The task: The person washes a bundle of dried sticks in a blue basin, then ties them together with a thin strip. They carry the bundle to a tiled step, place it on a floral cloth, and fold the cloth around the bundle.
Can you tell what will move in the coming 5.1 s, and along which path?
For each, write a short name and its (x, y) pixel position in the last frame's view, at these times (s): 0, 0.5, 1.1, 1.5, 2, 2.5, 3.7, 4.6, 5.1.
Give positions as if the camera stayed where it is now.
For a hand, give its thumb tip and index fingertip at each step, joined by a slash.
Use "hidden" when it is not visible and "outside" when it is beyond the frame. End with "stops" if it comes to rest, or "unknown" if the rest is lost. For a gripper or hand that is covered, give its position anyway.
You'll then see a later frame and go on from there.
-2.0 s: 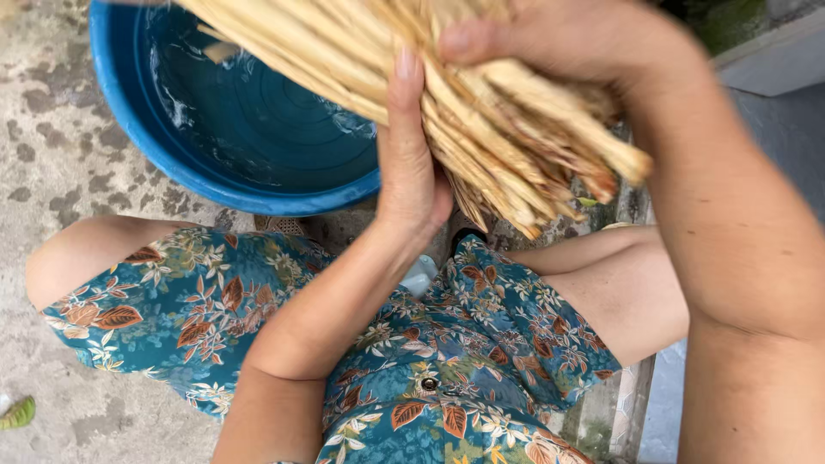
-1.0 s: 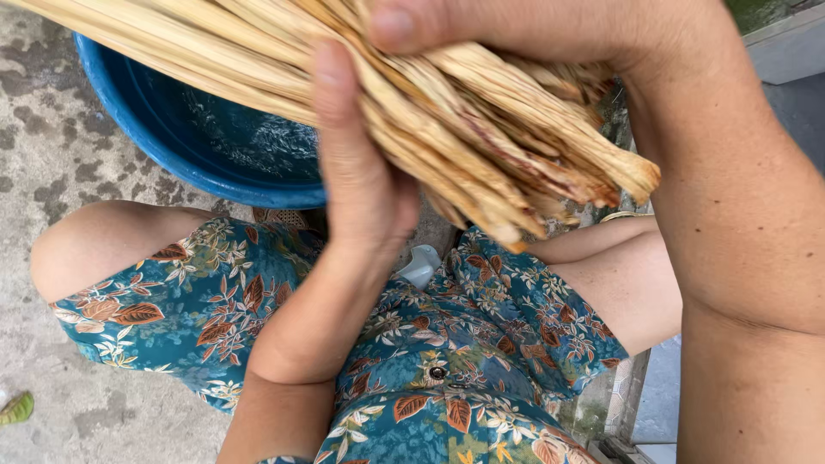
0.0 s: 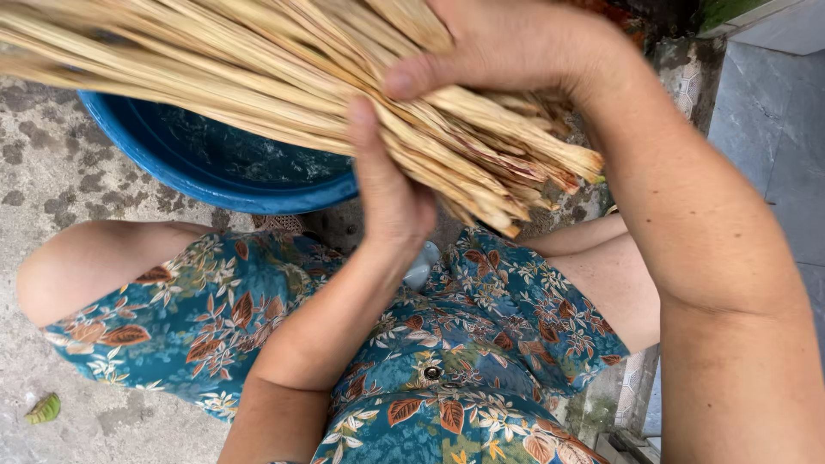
bundle of dried sticks: (297, 71) (370, 100) (387, 96) (399, 91) (438, 82) (409, 75) (400, 82) (394, 82) (392, 79)
long thin tying strip: hidden (704, 195) (704, 195) (704, 195) (732, 184) (694, 195) hidden hidden hidden
left hand: (358, 125)/(393, 78) (417, 133)/(453, 128) (429, 135)/(454, 133) (438, 131)/(459, 125) (454, 128)/(466, 116) (444, 128)/(461, 123) (441, 124)/(461, 124) (436, 116)/(450, 130) (436, 115)/(441, 132)
right hand: (396, 94)/(380, 37) (439, 131)/(446, 91) (461, 114)/(464, 81) (495, 85)/(486, 63) (672, 170)/(692, 172) (640, 179)/(672, 184) (492, 132)/(502, 122) (467, 129)/(477, 119) (462, 129)/(470, 120)

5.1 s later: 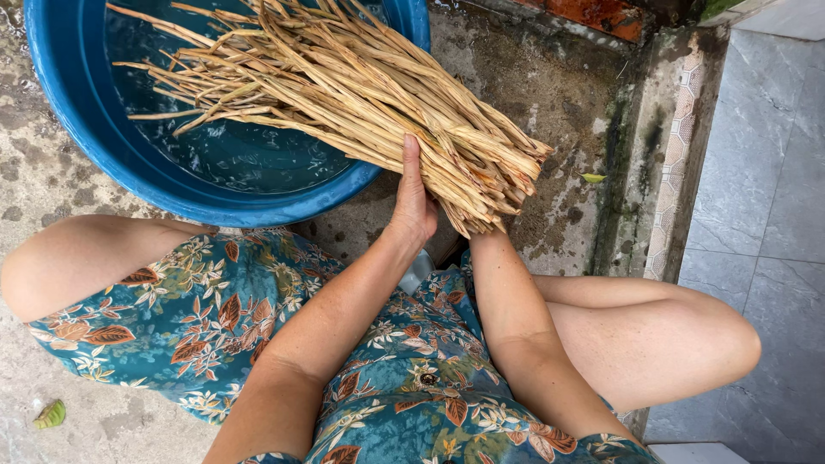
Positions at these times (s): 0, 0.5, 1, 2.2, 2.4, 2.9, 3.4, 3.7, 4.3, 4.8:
bundle of dried sticks: (361, 97) (364, 97) (368, 93) (374, 87) (374, 85) (370, 88) (366, 96) (359, 94) (348, 86) (334, 112)
long thin tying strip: hidden hidden (529, 47) (452, 48) (452, 52) (467, 59) (439, 100) (436, 112) (399, 154) (432, 141)
left hand: (407, 136)/(422, 145) (417, 134)/(404, 145) (425, 141)/(390, 151) (426, 159)/(380, 145) (427, 163)/(384, 151) (411, 156)/(404, 145) (427, 141)/(425, 87) (440, 132)/(439, 93) (449, 134)/(462, 81) (437, 174)/(450, 112)
right hand: (443, 142)/(452, 131) (470, 116)/(472, 105) (500, 67)/(492, 61) (451, 83)/(443, 69) (446, 91)/(439, 71) (450, 83)/(439, 75) (438, 110)/(426, 95) (431, 122)/(423, 121) (418, 136)/(418, 137) (427, 141)/(429, 138)

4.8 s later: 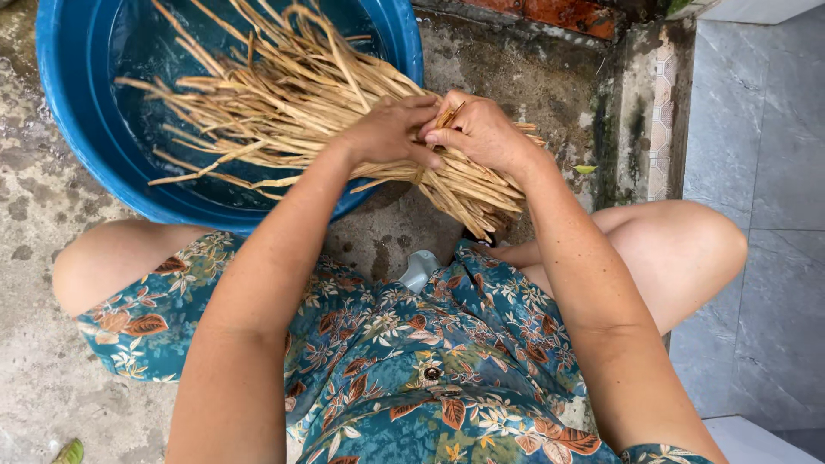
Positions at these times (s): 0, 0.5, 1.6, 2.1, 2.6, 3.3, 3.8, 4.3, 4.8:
long thin tying strip: (436, 135) (426, 161) (431, 144) (438, 138) (434, 153) (433, 148) (428, 155) (422, 171) (425, 164)
left hand: (441, 170)/(448, 110) (447, 150)/(451, 125) (451, 115)/(451, 111) (459, 113)/(458, 106) (451, 153)/(462, 113) (451, 145)/(450, 127) (447, 137)/(445, 132) (443, 130)/(448, 121) (449, 142)/(443, 127)
right hand: (429, 139)/(430, 137) (430, 140)/(422, 105) (442, 150)/(455, 138) (438, 122)/(451, 120) (437, 123)/(440, 121) (442, 137)/(452, 130) (447, 148)/(456, 146) (427, 136)/(412, 122) (450, 126)/(461, 126)

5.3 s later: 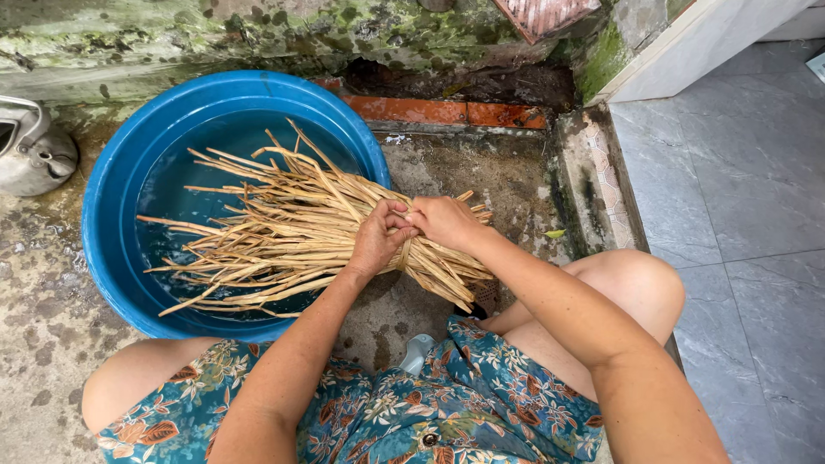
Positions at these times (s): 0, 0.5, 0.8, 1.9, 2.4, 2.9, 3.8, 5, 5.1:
long thin tying strip: (405, 253) (406, 253) (408, 256) (422, 255) (427, 245) (423, 251) (416, 260) stops
left hand: (418, 229)/(406, 210) (417, 234)/(417, 226) (424, 241)/(418, 227) (428, 232)/(413, 220) (434, 240)/(421, 229) (421, 233)/(411, 229) (425, 239)/(418, 240) (420, 234)/(417, 238) (420, 235)/(416, 240)
right hand: (407, 218)/(420, 221) (409, 235)/(424, 244) (406, 219)/(418, 220) (408, 216)/(419, 215) (428, 222)/(429, 219) (424, 229)/(426, 225) (436, 243)/(432, 235) stops

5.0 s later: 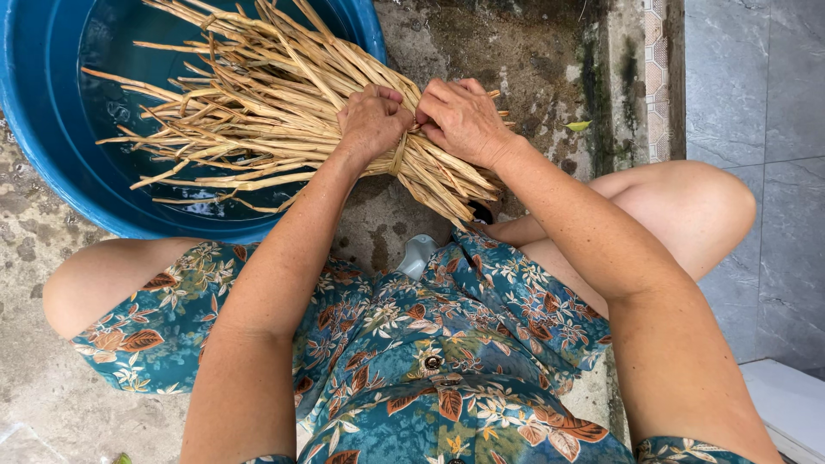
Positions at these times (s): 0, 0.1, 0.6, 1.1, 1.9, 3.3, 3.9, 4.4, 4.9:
bundle of dried sticks: (312, 113) (312, 112) (314, 112) (312, 112) (314, 118) (304, 103) (299, 102) (318, 28) (357, 36)
short loose dried stalk: hidden hidden hidden hidden hidden (312, 5) (489, 4) (655, 4) (503, 138)
left hand: (413, 118)/(410, 123) (414, 119)/(409, 126) (418, 131)/(413, 117) (421, 182)/(456, 118) (412, 182)/(434, 122) (426, 151)/(446, 124) (421, 157)/(440, 136) (374, 56)/outside (363, 108)/outside
right hand: (426, 128)/(426, 119) (427, 128)/(429, 122) (467, 101)/(470, 94) (488, 147)/(497, 140) (490, 118)/(498, 111) (352, 66)/(358, 60) unknown

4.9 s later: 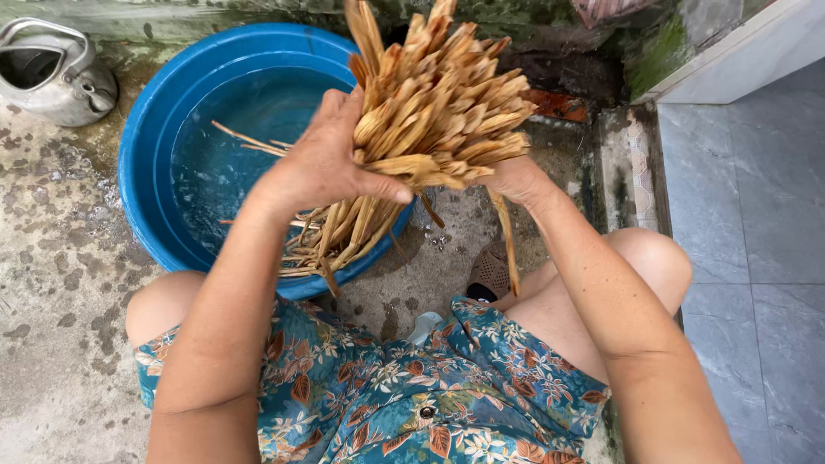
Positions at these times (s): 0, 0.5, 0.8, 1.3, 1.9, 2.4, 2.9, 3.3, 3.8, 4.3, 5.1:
bundle of dried sticks: (400, 148) (386, 84) (402, 97) (395, 90) (385, 109) (411, 132) (396, 155) (398, 149) (391, 168) (381, 177) (377, 184)
long thin tying strip: hidden hidden hidden hidden (381, 179) (398, 192) (415, 206) (415, 214) (414, 223) hidden hidden
short loose dried stalk: (507, 232) (515, 188) (529, 176) (518, 186) (506, 183) (523, 194) hidden hidden hidden hidden (544, 189)
left hand: (399, 198)/(362, 57) (383, 179)/outside (421, 214)/outside (415, 145)/outside (419, 144)/outside (436, 199)/(389, 35) (420, 161)/(377, 90) (436, 215)/(398, 84) (433, 192)/(413, 132) (444, 211)/(431, 148) (417, 227)/(419, 139)
right hand: (452, 175)/(447, 141) (455, 148)/(444, 32) (445, 131)/(424, 26) (456, 167)/(425, 55) (448, 153)/(416, 46) (458, 205)/(436, 25) (419, 145)/(419, 78) (464, 224)/(420, 30) (410, 177)/(410, 117) (416, 210)/(402, 136) (480, 124)/(475, 137)

